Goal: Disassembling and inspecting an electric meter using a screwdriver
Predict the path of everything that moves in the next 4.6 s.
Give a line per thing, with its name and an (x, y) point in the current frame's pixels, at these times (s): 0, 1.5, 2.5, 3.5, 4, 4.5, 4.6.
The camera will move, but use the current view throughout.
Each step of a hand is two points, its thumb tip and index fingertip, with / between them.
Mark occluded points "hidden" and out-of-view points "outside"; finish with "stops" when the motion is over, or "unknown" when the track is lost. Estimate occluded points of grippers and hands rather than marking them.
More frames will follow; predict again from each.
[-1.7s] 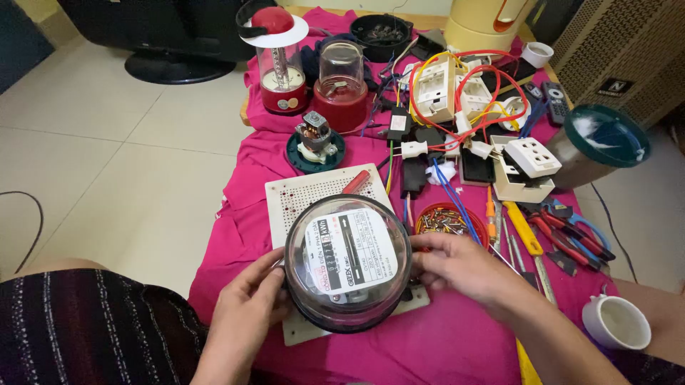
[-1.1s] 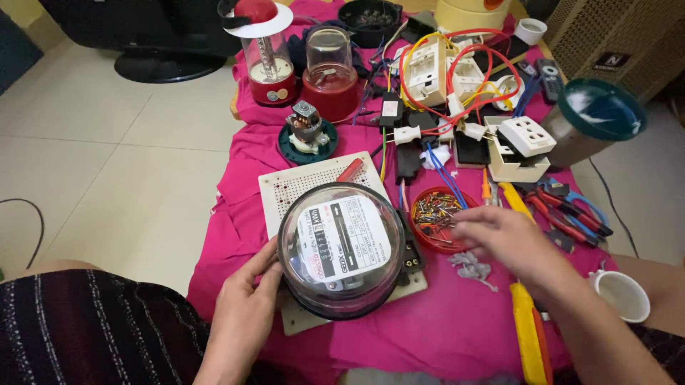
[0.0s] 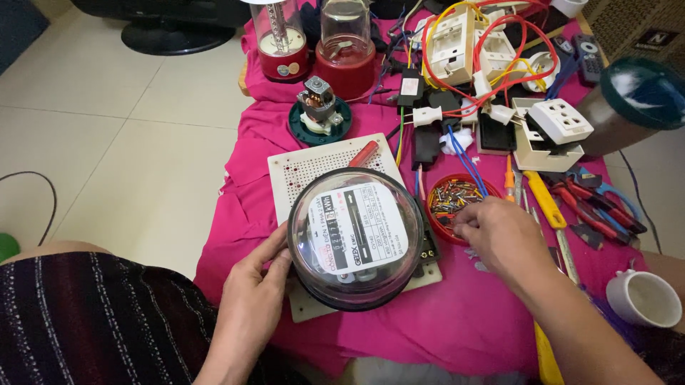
left hand: (288, 255)/(291, 227) (288, 256)/(289, 228) (289, 259)/(289, 229) (285, 266)/(296, 235) (283, 270)/(292, 239) (290, 265)/(294, 239) (290, 265)/(295, 239)
right hand: (462, 232)/(462, 225) (434, 229)/(424, 214) (436, 229)/(427, 216) (431, 230)/(421, 222) stops

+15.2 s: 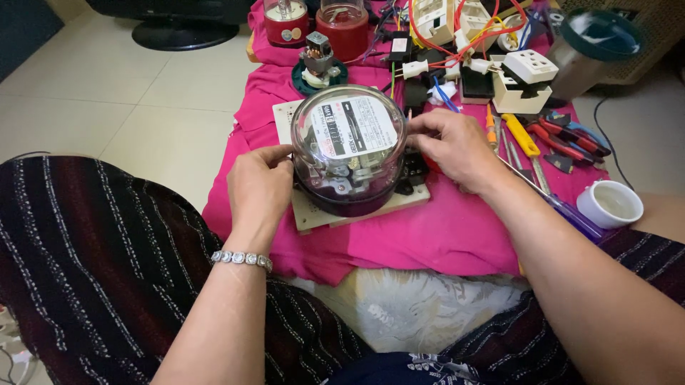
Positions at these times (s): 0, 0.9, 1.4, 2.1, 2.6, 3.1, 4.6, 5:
left hand: (287, 167)/(292, 153) (287, 166)/(294, 151) (286, 162)/(285, 152) (288, 158)/(290, 146) (289, 158)/(290, 146) (287, 153)/(288, 143) (281, 152)/(284, 143) (281, 152)/(284, 143)

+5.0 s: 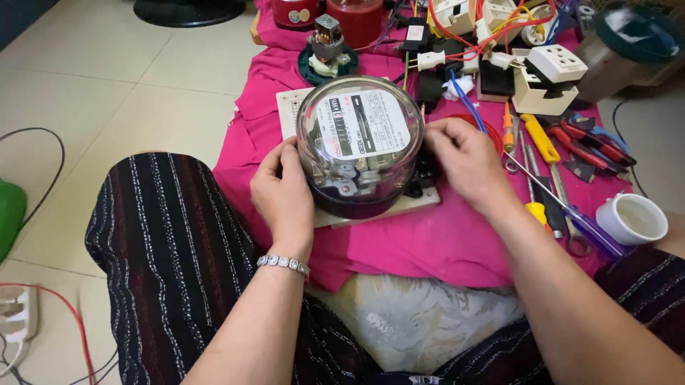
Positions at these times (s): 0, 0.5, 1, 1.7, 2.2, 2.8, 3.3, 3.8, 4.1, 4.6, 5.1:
right hand: (428, 139)/(421, 139) (426, 145)/(422, 137) (426, 143)/(420, 137) (433, 150)/(431, 130) (434, 160)/(433, 139) (437, 161)/(435, 144) (436, 161)/(428, 140) stops

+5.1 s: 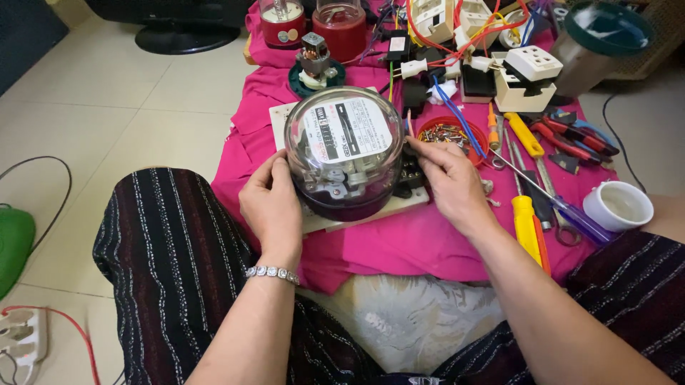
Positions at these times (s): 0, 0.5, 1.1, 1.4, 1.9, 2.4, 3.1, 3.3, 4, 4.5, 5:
left hand: (281, 163)/(284, 152) (280, 163)/(281, 153) (281, 163)/(283, 154) (273, 161)/(276, 156) (259, 173)/(271, 172) (274, 168)/(276, 174) (284, 168)/(283, 171) (284, 171)/(282, 170) (265, 164)/(270, 169) (284, 171)/(280, 172) (274, 170)/(280, 174)
right hand: (422, 163)/(409, 141) (422, 161)/(407, 142) (423, 161)/(408, 143) (424, 163)/(411, 136) (423, 162)/(409, 142) (424, 162)/(409, 143) (424, 162)/(411, 145) (423, 162)/(410, 145) (423, 163)/(410, 145) (425, 162)/(411, 145) (469, 149)/(466, 144)

